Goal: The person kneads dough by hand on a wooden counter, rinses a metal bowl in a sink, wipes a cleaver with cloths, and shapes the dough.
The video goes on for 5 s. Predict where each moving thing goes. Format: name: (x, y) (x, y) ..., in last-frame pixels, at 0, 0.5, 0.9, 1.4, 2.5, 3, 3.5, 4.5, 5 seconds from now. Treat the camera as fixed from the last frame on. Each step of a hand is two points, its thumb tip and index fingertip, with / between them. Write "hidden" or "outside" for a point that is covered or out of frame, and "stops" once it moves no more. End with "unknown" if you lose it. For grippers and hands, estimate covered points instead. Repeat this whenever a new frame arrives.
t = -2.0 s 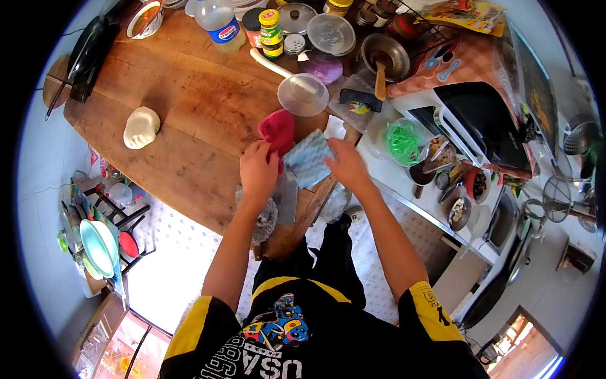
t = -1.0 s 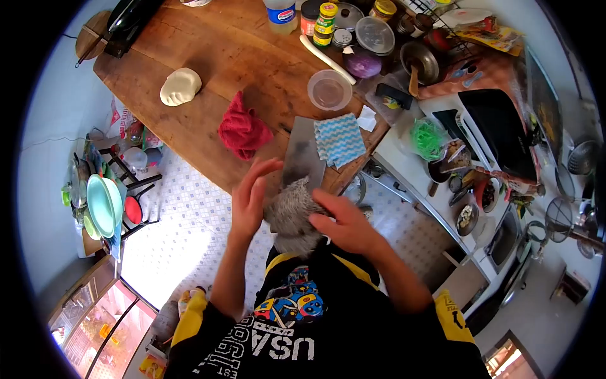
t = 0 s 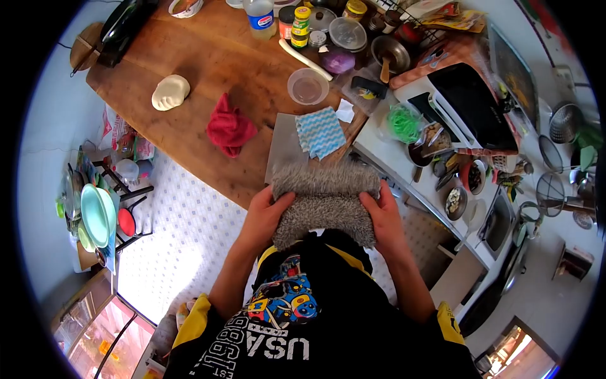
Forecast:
red cloth: (230, 128) (230, 128) (230, 128) (230, 128) (230, 128) (230, 128) (230, 128) (241, 173) (359, 274)
grey fluffy cloth: (325, 204) (373, 209) (374, 204) (327, 181) (320, 125) (320, 125) (320, 131) (326, 132) (326, 132)
cleaver with wooden handle: (285, 152) (285, 152) (285, 152) (285, 152) (285, 152) (285, 152) (267, 159) (262, 155) (262, 155)
left hand: (292, 199)/(300, 191) (331, 206)/(345, 207) (362, 207)/(377, 188) (319, 182)/(321, 179) (285, 86)/(289, 88) (245, 135)/(240, 130) (242, 194)/(235, 186) (205, 171)/(222, 139) (290, 226)/(326, 224)
right hand: (366, 197)/(360, 181) (411, 214)/(396, 213) (383, 243)/(399, 229) (358, 177)/(348, 159) (331, 132)/(341, 131) (331, 129)/(345, 128) (322, 136)/(337, 129) (276, 176)/(278, 158) (380, 295)/(380, 298)

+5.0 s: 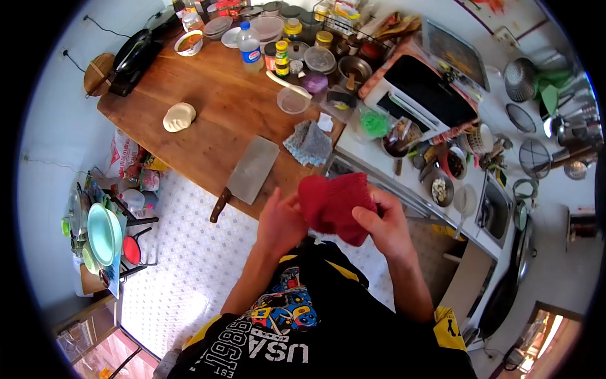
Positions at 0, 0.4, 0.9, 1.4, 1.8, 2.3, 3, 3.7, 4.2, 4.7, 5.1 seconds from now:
red cloth: (335, 205) (325, 248) (335, 206) (274, 130) (264, 138) (264, 159) (246, 114) (255, 94) stops
blue and white zigzag cloth: (302, 153) (302, 153) (302, 153) (302, 153) (302, 153) (302, 153) (302, 153) (302, 153) (309, 158) (310, 160) (316, 148)
grey fluffy cloth: (310, 140) (310, 140) (310, 140) (310, 140) (310, 140) (310, 140) (310, 140) (310, 140) (308, 138) (310, 139) (320, 127)
left hand: (279, 187)/(308, 183) (272, 242)/(272, 205) (247, 199)/(255, 150) (229, 134)/(226, 123) (233, 101)/(261, 103) (236, 136)/(254, 135) (232, 95)/(244, 91) (255, 132)/(254, 127) (309, 144)/(295, 123) (310, 141)/(298, 127) (315, 132)/(304, 123)
right hand: (353, 209)/(355, 214) (394, 256)/(409, 225) (361, 205)/(366, 193) (290, 112)/(306, 97) (309, 57)/(279, 86) (309, 143)/(289, 136) (288, 145)/(287, 141) (319, 141)/(324, 143) (328, 127)/(333, 126) (334, 119)/(336, 122) (345, 122)/(345, 125)

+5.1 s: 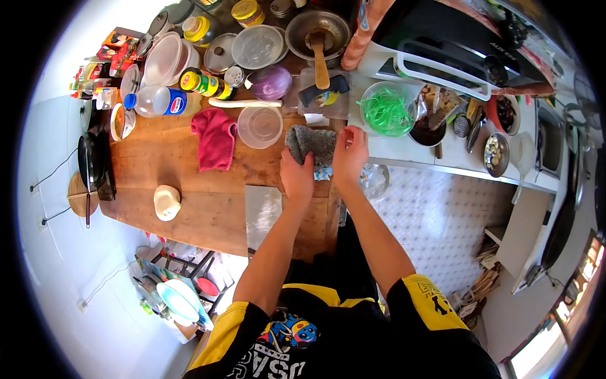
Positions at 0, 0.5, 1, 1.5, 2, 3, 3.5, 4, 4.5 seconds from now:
cleaver with wooden handle: (263, 218) (264, 222) (289, 217) (295, 216) stops
lump of dough: (167, 203) (167, 203) (167, 203) (167, 203) (167, 203) (153, 209) stops
bowl of tomato soup with chopsticks: (121, 121) (121, 121) (121, 121) (121, 121) (121, 121) (121, 121) (120, 129) (116, 217) (156, 316)
left hand: (309, 156)/(289, 148) (264, 262)/(247, 252) (278, 274)/(266, 258) (211, 273)/(208, 264) (131, 190)/(134, 185) (114, 145)/(124, 139) (113, 144)/(117, 137) (114, 234)/(118, 226) (162, 326)/(164, 320)
right hand: (342, 131)/(344, 133) (287, 253)/(280, 258) (289, 262)/(295, 259) (250, 262)/(254, 260) (160, 200)/(163, 192) (142, 196)/(145, 196) (147, 187)/(150, 185) (103, 212)/(111, 203) (144, 310)/(145, 305)

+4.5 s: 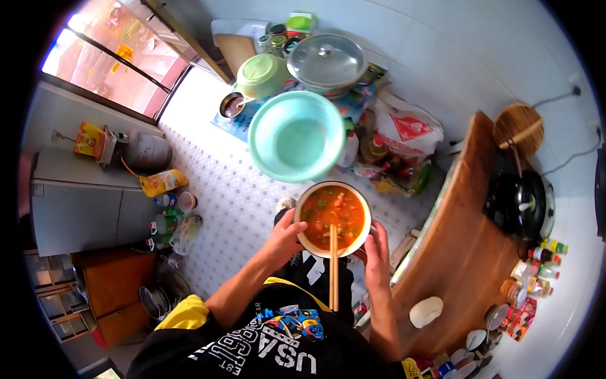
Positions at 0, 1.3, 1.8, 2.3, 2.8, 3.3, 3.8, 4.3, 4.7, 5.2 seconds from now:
lump of dough: (426, 312) (426, 312) (426, 312) (426, 312) (426, 312) (426, 312) (428, 312) (437, 324) (419, 315) (445, 307)
bowl of tomato soup with chopsticks: (332, 219) (273, 104) (276, 98) (276, 95) (276, 95) (276, 95) hidden hidden hidden hidden
mint green plastic basin: (296, 135) (315, 159) (312, 159) (310, 149) (309, 142) (322, 139) stops
left hand: (306, 225)/(309, 207) (260, 107)/(264, 107) (262, 105)/(267, 109) (251, 109)/(258, 112) (233, 190)/(237, 196) (275, 215)/(275, 222) (396, 288)/(391, 289) (443, 282)/(452, 280) (434, 286)/(446, 283) (405, 321)/(404, 319)
right hand: (371, 236)/(370, 220) (309, 206)/(315, 205) (310, 204)/(318, 202) (318, 190)/(323, 188) (317, 176)/(321, 175) (373, 255)/(368, 255) (442, 301)/(447, 306) (444, 338)/(443, 333) (431, 330)/(430, 328) (469, 308)/(462, 309)

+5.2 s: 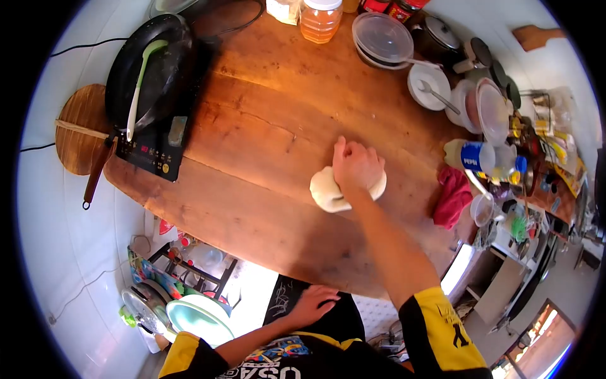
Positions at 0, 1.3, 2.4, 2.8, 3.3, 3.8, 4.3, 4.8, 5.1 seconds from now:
lump of dough: (343, 188) (328, 164) (356, 184) (353, 222) (313, 198) (308, 193) (324, 182) (333, 160) (329, 156)
left hand: (333, 301)/(334, 295) (334, 155)/(326, 147) (352, 156)/(347, 162) (349, 188)/(349, 188) (282, 189)/(284, 181) (279, 176)/(284, 175) (294, 168)/(291, 169) (320, 135)/(324, 138) (318, 109)/(314, 114)
right hand: (345, 142)/(347, 157) (332, 153)/(337, 146) (370, 143)/(365, 150) (373, 198)/(356, 204) (303, 176)/(305, 173) (297, 157)/(297, 165) (325, 153)/(317, 164) (340, 139)/(334, 138) (329, 109)/(329, 117)

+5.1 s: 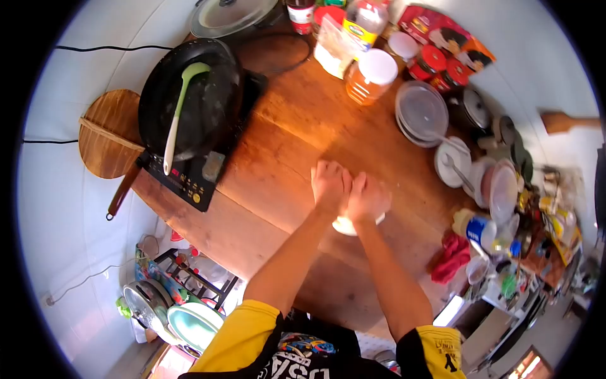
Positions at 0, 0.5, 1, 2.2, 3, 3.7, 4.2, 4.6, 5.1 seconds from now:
lump of dough: (353, 217) (367, 264) (384, 258) (351, 250) (349, 249) (370, 238) (349, 223) (360, 245) (346, 230)
left hand: (353, 178)/(348, 181) (362, 245)/(360, 245) (385, 231)/(379, 236) (333, 314)/(337, 311) (327, 238)/(321, 230) (365, 254)/(363, 233) (355, 241)/(338, 228) (349, 265)/(342, 249) (347, 245)/(328, 228)
right hand: (363, 181)/(361, 185) (375, 235)/(373, 238) (408, 242)/(402, 240) (361, 235)/(362, 234) (366, 221)/(366, 228) (383, 212)/(373, 220) (371, 194)/(368, 205) (349, 214)/(350, 224) (362, 195)/(361, 207)

